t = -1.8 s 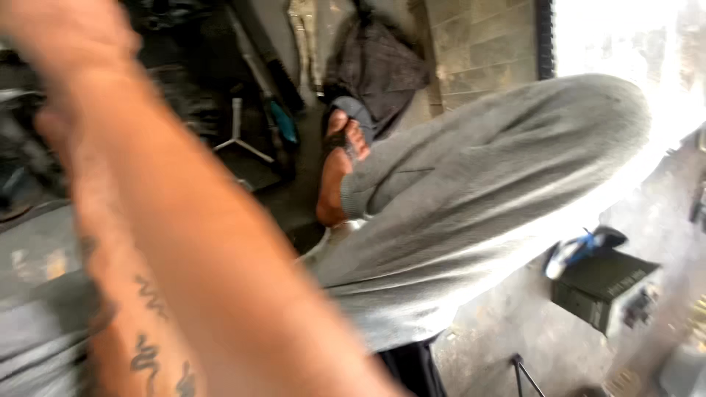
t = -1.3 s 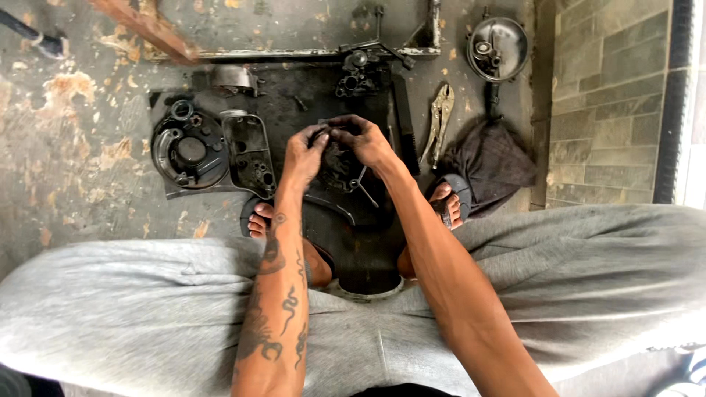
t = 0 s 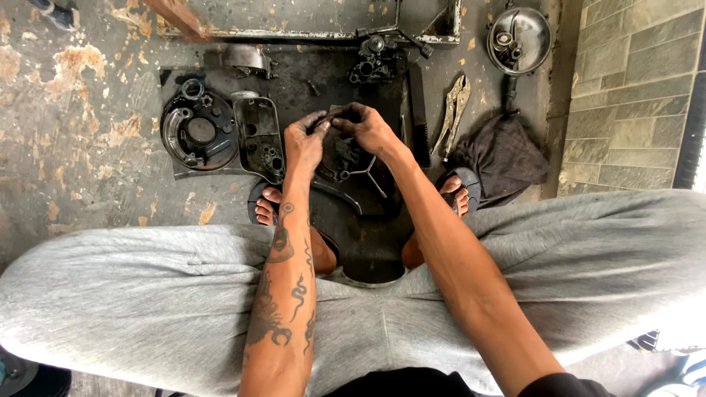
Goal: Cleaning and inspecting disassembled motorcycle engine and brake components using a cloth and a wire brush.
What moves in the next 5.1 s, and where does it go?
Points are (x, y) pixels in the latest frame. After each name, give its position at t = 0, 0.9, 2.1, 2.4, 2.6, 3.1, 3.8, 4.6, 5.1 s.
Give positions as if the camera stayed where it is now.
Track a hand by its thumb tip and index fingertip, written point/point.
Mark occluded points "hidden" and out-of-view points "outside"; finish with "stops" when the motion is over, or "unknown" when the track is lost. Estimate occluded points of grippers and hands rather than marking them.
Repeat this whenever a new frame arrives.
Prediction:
wire brush: (418, 114) (418, 114) (418, 114) (418, 114) (418, 114) (418, 114) (418, 114) (419, 111) (431, 99)
curved metal brake shoe: (329, 172) (329, 172) (329, 172) (329, 172) (329, 172) (329, 172) (277, 154) (362, 139) (362, 95)
small dark greasy cloth: (344, 151) (344, 151) (344, 151) (344, 151) (350, 145) (377, 110) (378, 116) (378, 116) hidden
small dark metal part: (330, 118) (335, 114) (343, 121) (321, 146) (292, 137) (263, 130) hidden hidden hidden
left hand: (328, 121)/(326, 109) (332, 115)/(331, 109) (341, 125)/(341, 113) (326, 146)/(325, 138) (300, 137)/(298, 128) (272, 130)/(270, 117) (282, 116)/(285, 111) (329, 97)/(345, 100) (306, 81)/(316, 80)
right hand: (330, 122)/(331, 118) (338, 116)/(341, 119) (344, 126)/(346, 125) (337, 142)/(340, 141) (350, 155)/(357, 130) (373, 124)/(385, 104) (339, 126)/(332, 124) (420, 139)/(428, 140) (439, 134)/(450, 140)

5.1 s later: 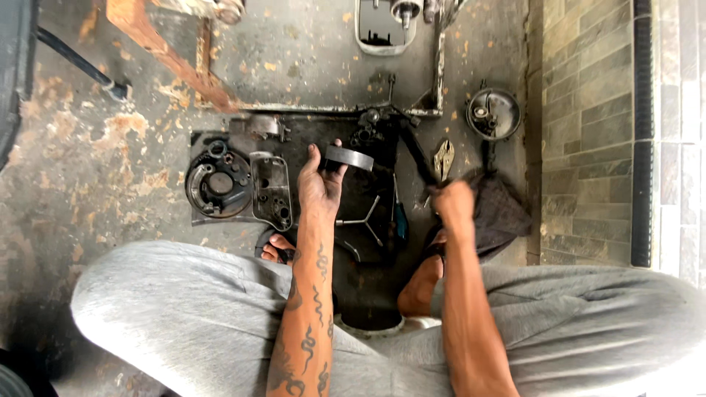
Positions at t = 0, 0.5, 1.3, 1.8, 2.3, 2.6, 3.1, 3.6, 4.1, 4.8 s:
wire brush: (419, 160) (423, 145) (392, 144) (430, 144) (392, 132) (373, 149) (389, 140) (375, 114) (377, 102) (418, 139)
curved metal brake shoe: (349, 158) (315, 94) (333, 83) (347, 118) (347, 127) (319, 95) (329, 99) (336, 133) (346, 139) (371, 147)
left hand: (313, 145)/(321, 144) (290, 77)/(307, 77) (325, 103)/(335, 130) (331, 124)/(340, 130) (353, 155)/(358, 129) (331, 132)/(334, 111) (327, 142)/(327, 109) (341, 156)/(342, 133) (346, 158)/(349, 135) (367, 170)/(368, 147)
right hand: (427, 189)/(438, 195) (393, 110)/(398, 117) (373, 93)/(384, 106) (429, 113)/(433, 123) (394, 132)/(398, 108) (377, 163)/(376, 130) (387, 154)/(391, 122) (369, 145)/(379, 99) (378, 133)/(389, 90) (394, 120)/(394, 139)

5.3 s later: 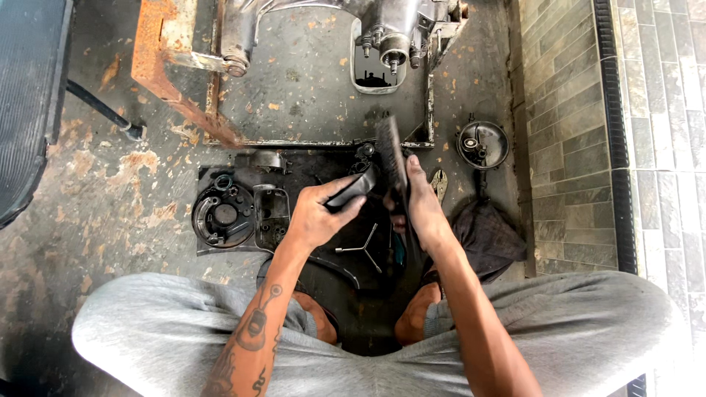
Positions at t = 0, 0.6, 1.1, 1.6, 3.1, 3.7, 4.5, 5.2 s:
wire brush: (399, 182) (370, 153) (410, 179) (415, 177) (407, 181) (386, 134) (374, 157) (388, 168)
curved metal brake shoe: (353, 190) (325, 176) (347, 170) (349, 177) (352, 207) (332, 174) (337, 183) (335, 181)
left hand: (362, 202)/(363, 181) (338, 184)/(330, 167) (310, 179)/(317, 193) (353, 196)/(352, 174) (352, 219)/(352, 206) (330, 189)/(322, 182) (341, 188)/(334, 174) (350, 192)/(344, 179)
right hand: (407, 157)/(384, 174) (377, 171)/(376, 133) (383, 185)/(385, 201) (411, 166)/(416, 149) (390, 181)/(385, 186) (364, 144)/(364, 156) (355, 153)/(351, 162) (385, 178)/(374, 185)

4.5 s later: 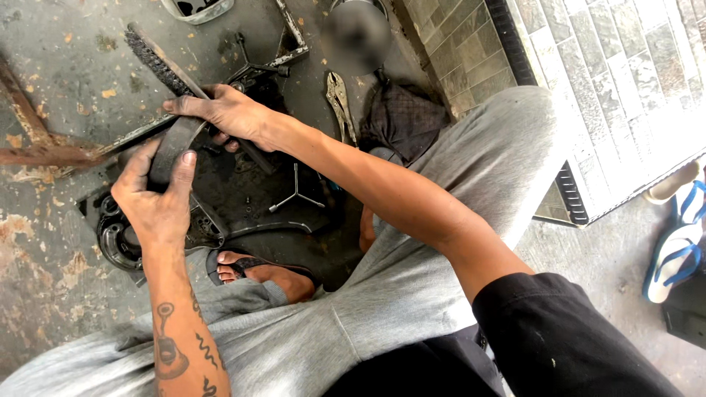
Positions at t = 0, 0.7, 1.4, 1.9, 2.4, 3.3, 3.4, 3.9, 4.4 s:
wire brush: (196, 97) (218, 102) (237, 101) (224, 88) (216, 96) (184, 170) (224, 123) (214, 132) (185, 105)
curved metal brake shoe: (176, 149) (180, 147) (184, 152) (171, 137) (168, 144) (97, 145) (126, 153) (186, 172) (185, 166)
left hand: (185, 152)/(171, 140) (203, 151)/(189, 139) (199, 172)/(184, 151) (180, 162)/(173, 144) (179, 173)/(161, 140) (122, 161)/(108, 147) (140, 162)/(126, 147) (190, 183)/(176, 160) (195, 174)/(180, 159)
right hand: (163, 104)/(177, 116) (220, 116)/(218, 129) (213, 108)/(231, 122) (202, 95)/(228, 119) (195, 95)/(221, 107) (198, 178)/(174, 140) (205, 150)/(198, 110) (218, 166)/(205, 132) (195, 122)/(161, 69)

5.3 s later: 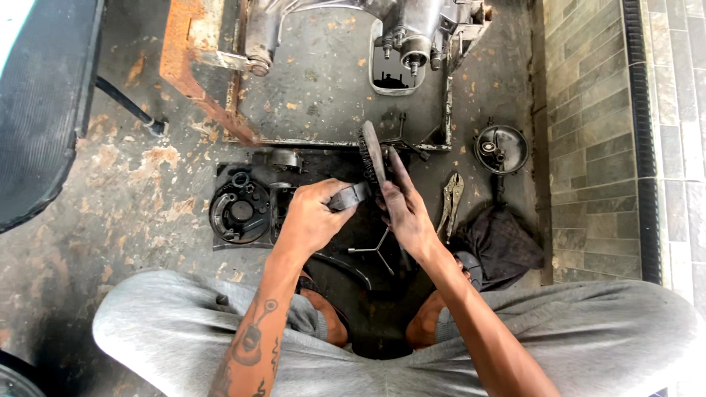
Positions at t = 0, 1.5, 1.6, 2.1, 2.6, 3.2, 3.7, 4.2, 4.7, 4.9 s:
wire brush: (382, 179) (357, 217) (376, 200) (362, 195) (386, 184) (359, 186) (350, 208) (402, 177) stops
curved metal brake shoe: (349, 197) (289, 154) (289, 165) (327, 186) (314, 169) (324, 177) (303, 159) (349, 193) (371, 193) (368, 196)
left hand: (355, 202)/(356, 196) (304, 160)/(304, 153) (299, 166)/(295, 155) (335, 192)/(332, 176) (318, 171)/(318, 161) (335, 187)/(333, 177) (312, 174)/(310, 165) (356, 198)/(357, 190) (370, 203)/(377, 189) (355, 184)/(372, 190)
right hand: (381, 183)/(388, 155) (361, 232)/(350, 217) (375, 225)/(368, 207) (367, 212)/(360, 175) (373, 201)/(392, 162) (361, 209)/(360, 172) (358, 222)/(356, 191) (378, 191)/(376, 166) (388, 191)/(389, 161) (386, 192)/(388, 163)

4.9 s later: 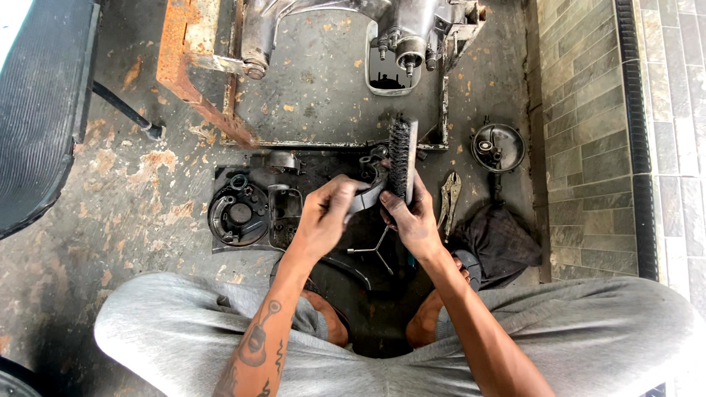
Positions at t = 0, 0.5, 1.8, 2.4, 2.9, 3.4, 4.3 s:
wire brush: (403, 182) (387, 176) (392, 191) (389, 182) (357, 198) (388, 190) (375, 172)
curved metal brake shoe: (366, 197) (349, 196) (352, 176) (341, 176) (311, 171) (320, 177) (348, 194)
left hand: (353, 186)/(370, 191) (357, 200)/(358, 188) (357, 187)/(357, 169) (324, 173)/(334, 193) (308, 169)/(305, 195) (292, 168)/(312, 191) (354, 201)/(353, 184)
right hand: (384, 193)/(385, 165) (402, 172)/(395, 147) (360, 207)/(369, 202) (387, 190)/(393, 165) (360, 221)/(355, 192) (378, 201)/(386, 185) (377, 189)/(378, 150)

